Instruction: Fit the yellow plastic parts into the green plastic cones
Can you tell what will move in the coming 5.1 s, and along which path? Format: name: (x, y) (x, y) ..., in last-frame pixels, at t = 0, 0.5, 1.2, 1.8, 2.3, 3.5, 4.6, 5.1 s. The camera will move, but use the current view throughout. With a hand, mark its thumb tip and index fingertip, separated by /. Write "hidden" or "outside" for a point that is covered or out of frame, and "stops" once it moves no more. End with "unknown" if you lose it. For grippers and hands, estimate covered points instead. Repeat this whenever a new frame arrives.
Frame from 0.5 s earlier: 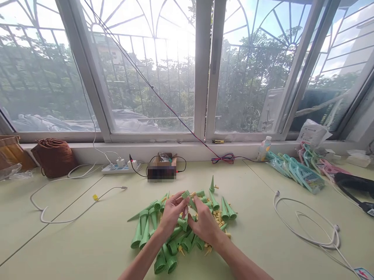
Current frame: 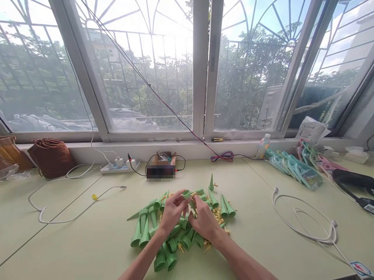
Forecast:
green plastic cone: (189, 199) (189, 197) (187, 198) (188, 199) (187, 199) (188, 210) (186, 215) (186, 212)
small yellow plastic valve: (192, 195) hidden hidden (191, 194) (189, 190) (190, 201) (189, 205) (188, 204)
left hand: (191, 198)/(190, 192) (189, 200)/(190, 192) (190, 200)/(190, 192) (189, 196)/(192, 195) (186, 192)/(187, 189) (188, 198)/(194, 190) (188, 196)/(194, 197) (186, 195)/(193, 195)
right hand: (193, 213)/(189, 206) (194, 213)/(190, 206) (192, 215)/(188, 205) (189, 212)/(187, 200) (188, 207)/(188, 195) (188, 206)/(193, 217) (187, 211)/(194, 220) (185, 213)/(192, 219)

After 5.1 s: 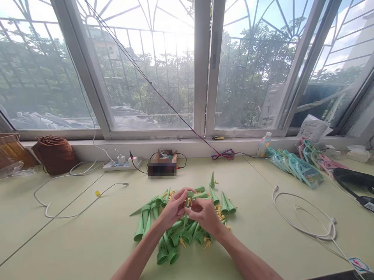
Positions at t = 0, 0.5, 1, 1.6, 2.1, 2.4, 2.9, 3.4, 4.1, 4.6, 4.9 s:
green plastic cone: (187, 208) (186, 207) (181, 200) (184, 208) (185, 211) (184, 208) stops
left hand: (188, 191)/(194, 191) (188, 191)/(194, 190) (184, 186)/(186, 188) (188, 193)/(181, 204) (188, 196)/(186, 205) (182, 193)/(185, 196) (180, 204)/(184, 197) (182, 205)/(185, 198) (177, 199)/(180, 196) (189, 195)/(189, 198) (192, 195)/(191, 199)
right hand: (187, 209)/(194, 215) (187, 209)/(193, 214) (196, 196)/(196, 208) (203, 191)/(200, 209) (202, 192)/(198, 207) (203, 191)/(198, 204) (200, 193)/(200, 203) (200, 193)/(201, 204) (200, 193)/(200, 204) (193, 199)/(190, 194) (193, 199)/(189, 198)

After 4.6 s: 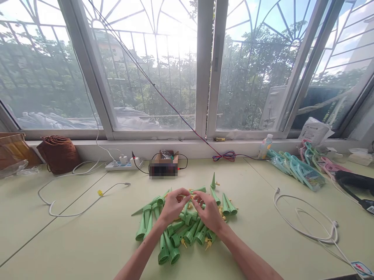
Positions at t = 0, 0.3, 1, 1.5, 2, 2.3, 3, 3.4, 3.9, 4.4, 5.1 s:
green plastic cone: (185, 208) (185, 208) (185, 208) (185, 208) (185, 208) (185, 208) (185, 203) (185, 200) (184, 200) stops
left hand: (191, 195)/(191, 199) (193, 196)/(193, 200) (194, 194)/(193, 197) (193, 193)/(193, 198) (193, 194)/(193, 200) (191, 192)/(191, 200) (187, 202)/(189, 197) (187, 199)/(189, 192) (192, 195)/(191, 187) (191, 193)/(190, 187) (189, 193)/(189, 187)

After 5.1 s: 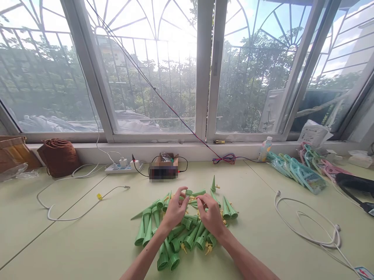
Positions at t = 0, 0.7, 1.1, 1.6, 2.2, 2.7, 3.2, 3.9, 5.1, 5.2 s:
green plastic cone: (183, 201) (185, 202) (187, 204) (189, 208) stops
left hand: (189, 196)/(189, 190) (192, 198)/(192, 191) (193, 198)/(192, 191) (193, 198)/(193, 193) (194, 199)/(193, 194) (193, 198)/(192, 194) (194, 199)/(193, 194) (193, 199)/(192, 195) (195, 202)/(193, 196) (195, 201)/(193, 196)
right hand: (199, 200)/(194, 202) (198, 199)/(194, 202) (199, 199)/(194, 202) (198, 199)/(194, 201) (198, 199)/(194, 200) (197, 200)/(194, 202) (197, 199)/(194, 203) (198, 199)/(194, 204) (198, 198)/(197, 209) (198, 198)/(198, 209)

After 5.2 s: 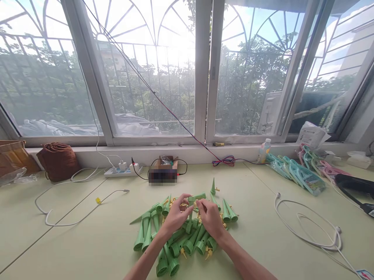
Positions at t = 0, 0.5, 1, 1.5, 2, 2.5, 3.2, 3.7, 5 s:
right hand: (198, 201)/(198, 212) (198, 201)/(195, 207) (198, 201)/(195, 209) (198, 201)/(196, 210) (198, 201)/(198, 211) (198, 201)/(198, 211) (199, 200)/(196, 206) stops

